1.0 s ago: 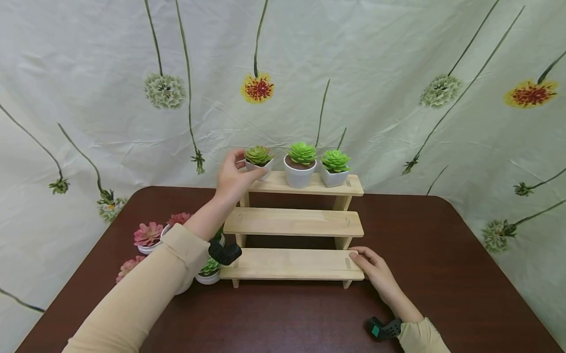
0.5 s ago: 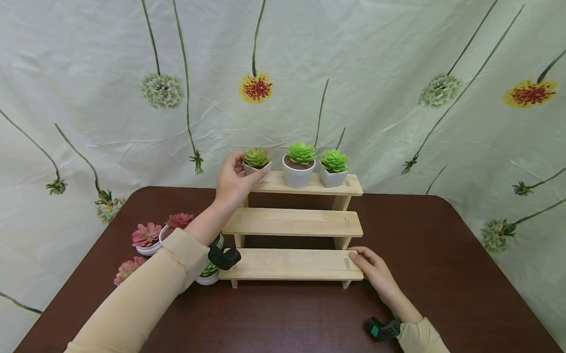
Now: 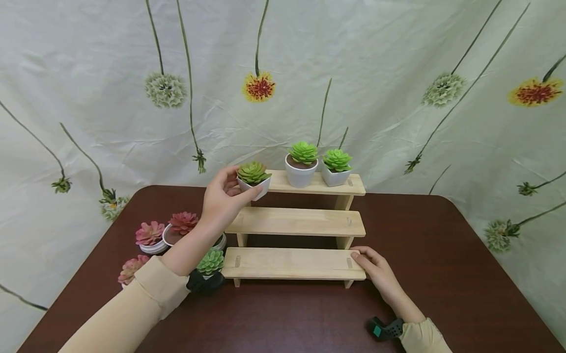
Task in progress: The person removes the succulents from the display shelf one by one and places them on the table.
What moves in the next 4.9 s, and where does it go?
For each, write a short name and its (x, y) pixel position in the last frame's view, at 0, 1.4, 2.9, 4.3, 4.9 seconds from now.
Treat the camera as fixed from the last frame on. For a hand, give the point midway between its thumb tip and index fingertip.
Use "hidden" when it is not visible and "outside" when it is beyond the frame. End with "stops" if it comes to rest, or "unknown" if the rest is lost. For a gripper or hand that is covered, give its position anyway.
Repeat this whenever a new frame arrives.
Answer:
olive-green succulent in square white pot: (254, 179) (228, 246) (223, 296) stops
left hand: (240, 177) (213, 244) (209, 292) (216, 244) (227, 213)

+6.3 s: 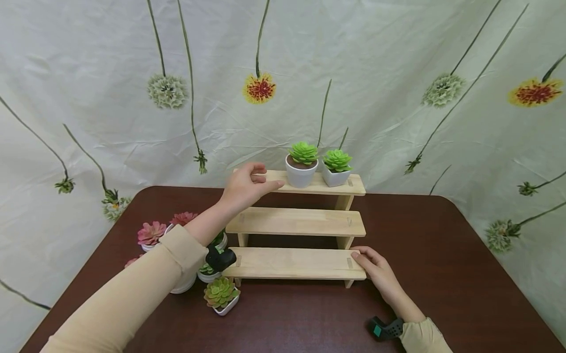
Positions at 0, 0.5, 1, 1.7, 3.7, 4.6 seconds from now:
bright green succulent in round white pot: (302, 164) (302, 164) (303, 163) (303, 164) (289, 280) (284, 300)
left hand: (263, 173) (285, 175) (290, 170) (291, 170) (283, 281) (276, 304)

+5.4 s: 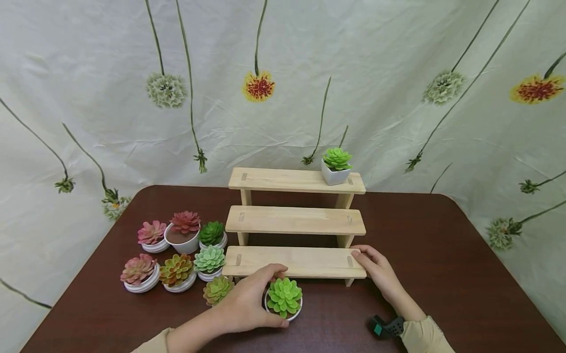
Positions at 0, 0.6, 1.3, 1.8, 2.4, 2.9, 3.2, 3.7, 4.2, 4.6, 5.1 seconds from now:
left hand: (277, 294) (279, 252) (275, 211) (270, 187) (280, 172) (301, 174) (309, 174) (319, 172) (320, 169) (324, 165) (329, 163)

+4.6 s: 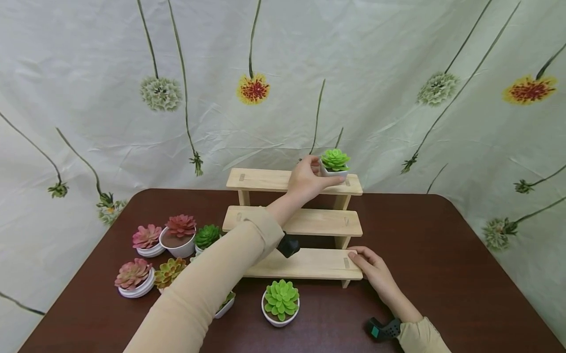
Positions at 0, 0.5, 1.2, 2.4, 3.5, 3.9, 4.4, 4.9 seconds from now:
bright green succulent in square white pot: (334, 166) (334, 166) (332, 185) (333, 275) (341, 317) (341, 321) (336, 318) (333, 307)
left hand: (320, 167) (324, 164) (320, 185) (323, 276) (330, 316) (330, 320) (323, 314) (320, 306)

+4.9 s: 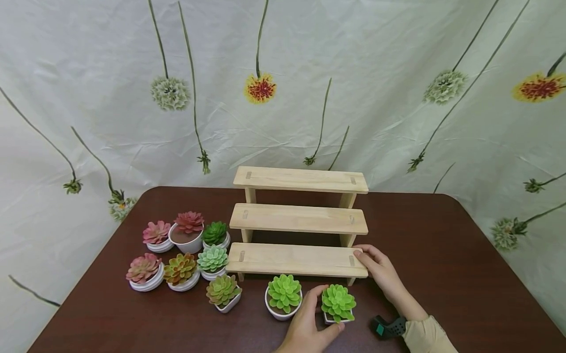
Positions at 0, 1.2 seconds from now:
bright green succulent in square white pot: (338, 304) (335, 292)

